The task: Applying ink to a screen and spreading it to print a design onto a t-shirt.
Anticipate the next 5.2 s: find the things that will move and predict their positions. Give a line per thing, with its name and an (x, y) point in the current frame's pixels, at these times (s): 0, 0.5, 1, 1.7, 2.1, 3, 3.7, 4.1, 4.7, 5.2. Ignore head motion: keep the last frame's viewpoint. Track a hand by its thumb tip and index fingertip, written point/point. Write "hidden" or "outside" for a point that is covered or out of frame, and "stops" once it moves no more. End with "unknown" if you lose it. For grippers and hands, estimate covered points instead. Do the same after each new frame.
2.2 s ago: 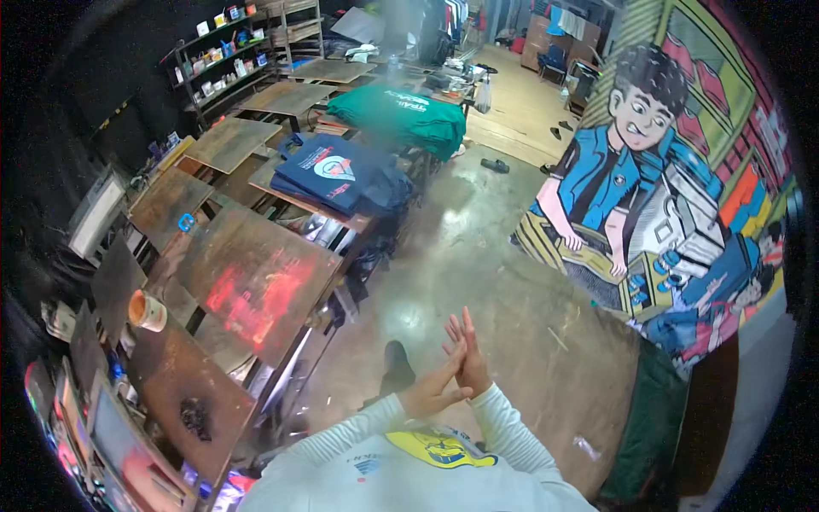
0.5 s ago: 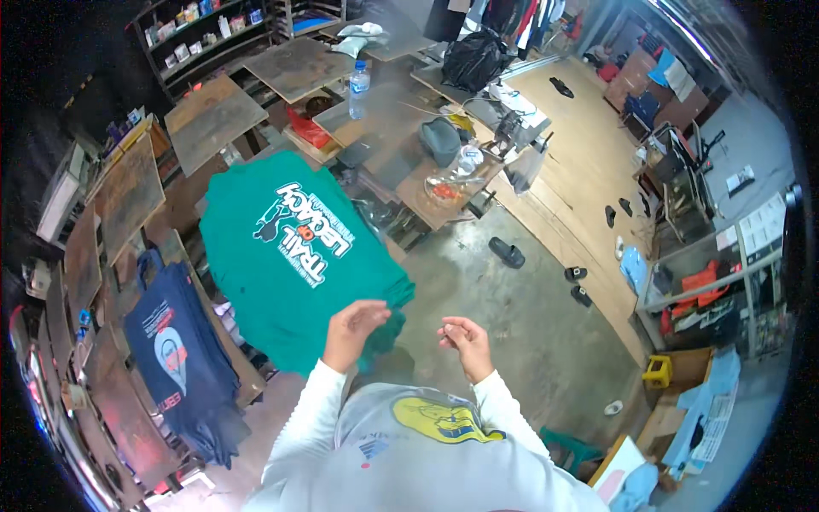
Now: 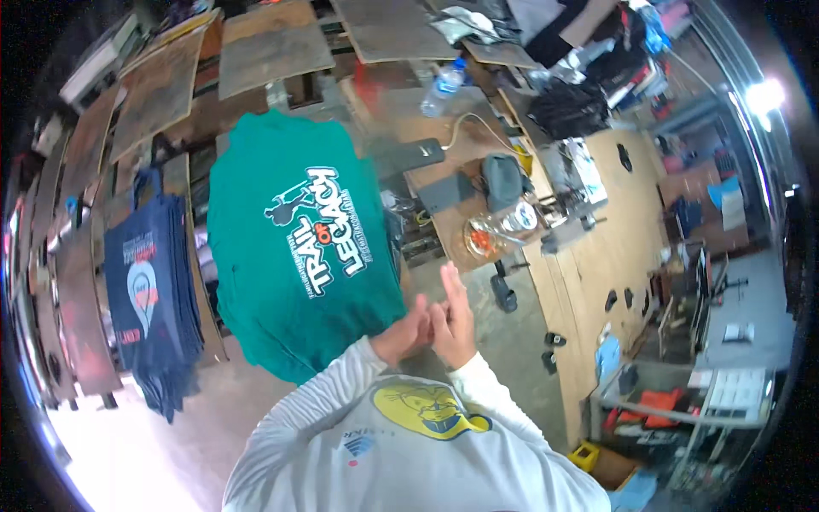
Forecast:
black smartphone with charging cable: (415, 155) (415, 155) (395, 161) (414, 140) (417, 146) (425, 146) (425, 148) stops
left hand: (425, 295)/(456, 305) (309, 304)/(316, 275) (423, 274)/(386, 251) (407, 191)/(396, 179) (434, 164)/(406, 158) (433, 154)/(407, 142) (430, 157)/(404, 145) (429, 157)/(410, 155) (425, 146)/(416, 151) (435, 153)/(414, 153)
right hand: (433, 306)/(446, 270) (424, 185)/(421, 156) (413, 171)/(396, 146) (422, 147)/(414, 130) (420, 142)/(412, 141) (423, 140)/(414, 141) (423, 143)/(415, 143) (423, 144)/(413, 143) (422, 146)/(412, 149) (422, 148)/(412, 150)

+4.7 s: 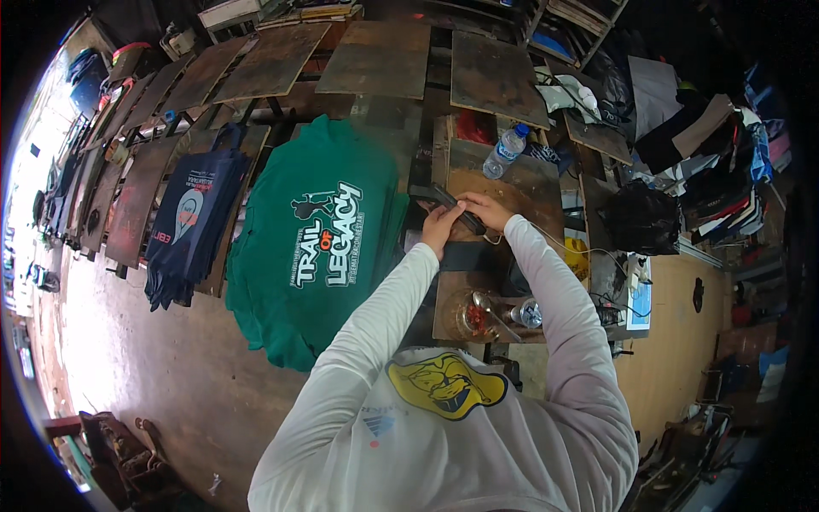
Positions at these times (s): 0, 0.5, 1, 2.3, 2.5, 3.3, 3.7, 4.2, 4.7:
black smartphone with charging cable: (458, 210) (458, 210) (456, 212) (452, 215) (453, 216) (438, 213) (436, 214) (446, 214) (446, 214)
left hand: (461, 204)/(456, 206) (466, 214)/(453, 207) (463, 220)/(451, 207) (439, 216)/(430, 197) (439, 216)/(432, 198) (422, 249)/(404, 214) (414, 267)/(396, 232) (416, 278)/(405, 244) (417, 254)/(443, 252)
right hand: (460, 203)/(453, 203) (458, 205)/(452, 204) (456, 212)/(449, 204) (460, 226)/(450, 211) (462, 226)/(452, 211) (455, 227)/(447, 201) (454, 231)/(446, 202) (453, 227)/(459, 192) (481, 293)/(501, 255)

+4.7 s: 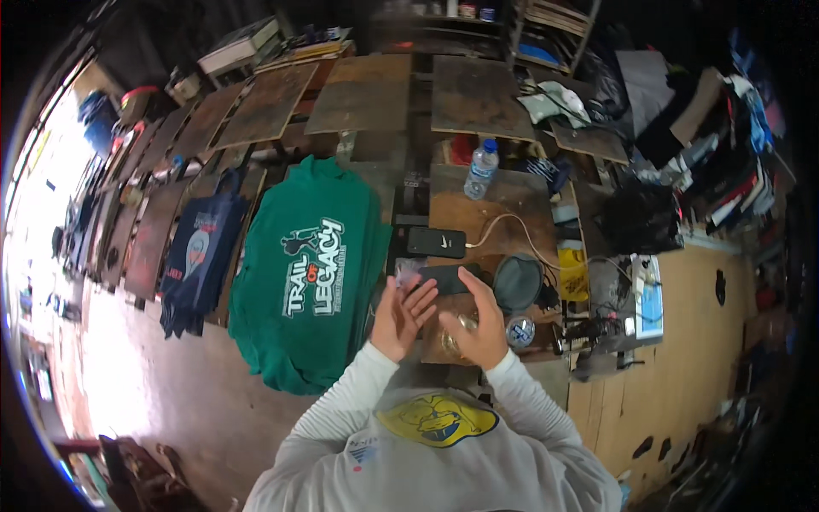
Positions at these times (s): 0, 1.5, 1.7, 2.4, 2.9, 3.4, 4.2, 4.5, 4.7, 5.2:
navy printed tote bag: (200, 252) (200, 252) (200, 252) (200, 252) (200, 252) (201, 247) (196, 251) (187, 248) (178, 246) (185, 246)
left hand: (389, 280)/(419, 277) (147, 418)/(125, 419) (183, 433)/(173, 429) (116, 340)/(112, 333) (132, 287)/(135, 279) (193, 291)/(198, 286) (187, 286)/(191, 284) (180, 281)/(182, 277) (166, 264)/(168, 259) (172, 271)/(173, 265)
right hand: (447, 315)/(465, 275) (133, 398)/(123, 370) (145, 383)/(137, 366) (113, 309)/(114, 291) (139, 336)/(150, 328) (162, 352)/(172, 347) (170, 325)/(178, 316) (172, 304)/(182, 294) (175, 298)/(186, 290) (170, 304)/(186, 296)

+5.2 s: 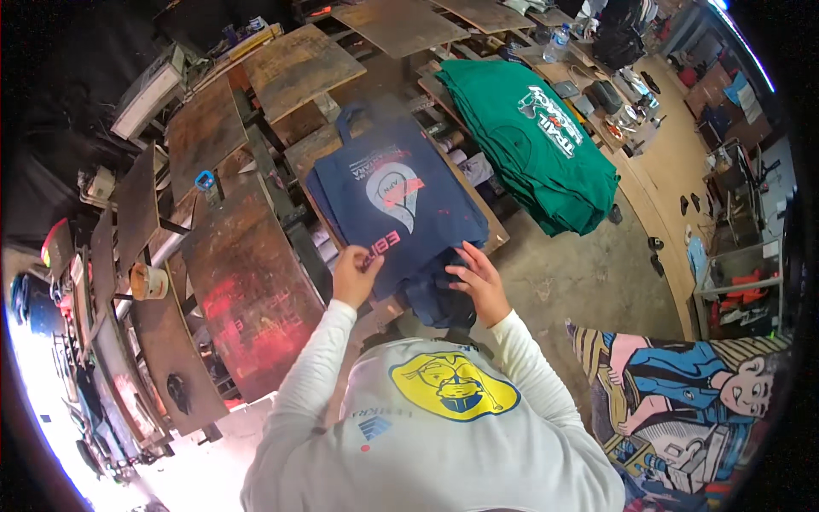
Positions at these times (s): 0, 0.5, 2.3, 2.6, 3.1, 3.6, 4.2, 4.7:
navy printed tote bag: (397, 198) (392, 199) (405, 202) (401, 201) (382, 233) (428, 316) (417, 361) (359, 492)
left hand: (380, 260)/(366, 257) (374, 271)/(363, 273) (392, 263)/(379, 255) (398, 256)/(397, 255) (397, 278)/(396, 275) (365, 337)/(319, 325) (359, 441)/(335, 419) outside
right hand: (462, 268)/(463, 244) (460, 258)/(450, 248) (420, 268)/(416, 256) (420, 264)/(421, 248) (419, 307)/(408, 278) (542, 327)/(528, 324) (519, 292)/(509, 282) (392, 456)/(376, 431)

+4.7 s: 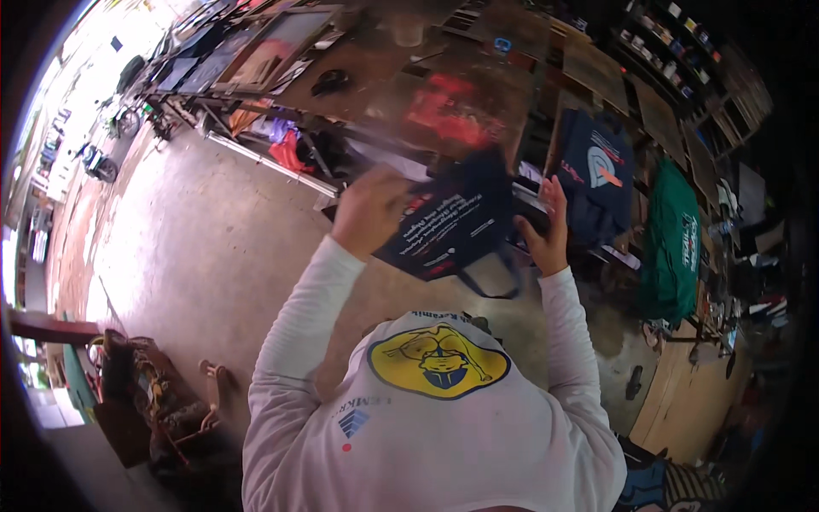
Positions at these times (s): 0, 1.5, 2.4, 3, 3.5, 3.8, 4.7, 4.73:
navy printed tote bag: (448, 220) (497, 30) (473, 107) (465, 107) stops
left hand: (403, 198)/(408, 187) (441, 3)/outside (418, 132)/(411, 129) (409, 133)/(402, 130) stops
right hand: (519, 218)/(554, 178) (556, 42)/(556, 42) (500, 157)/(506, 151) (492, 164)/(498, 164) stops

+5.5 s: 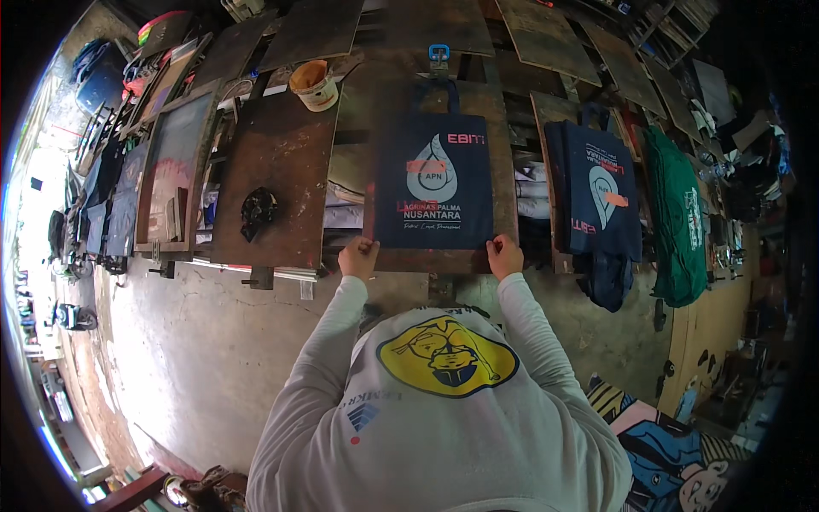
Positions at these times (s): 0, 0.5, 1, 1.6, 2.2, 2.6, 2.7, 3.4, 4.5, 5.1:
left hand: (377, 243)/(369, 245) (377, 244)/(369, 247) (375, 244)/(368, 246) (377, 247)/(369, 248) (390, 229)/(380, 228) (422, 235)/(417, 206) (421, 234)/(415, 202) (418, 236)/(398, 183) (393, 141)/(403, 131) (457, 159)/(475, 140)
right hand: (488, 241)/(495, 243) (488, 242)/(494, 245) (487, 243)/(494, 246) (492, 239)/(501, 236) (476, 240)/(482, 228) (452, 236)/(449, 216) (453, 231)/(451, 208) (442, 233)/(445, 184) (430, 244)/(447, 194) (426, 246)/(442, 196)

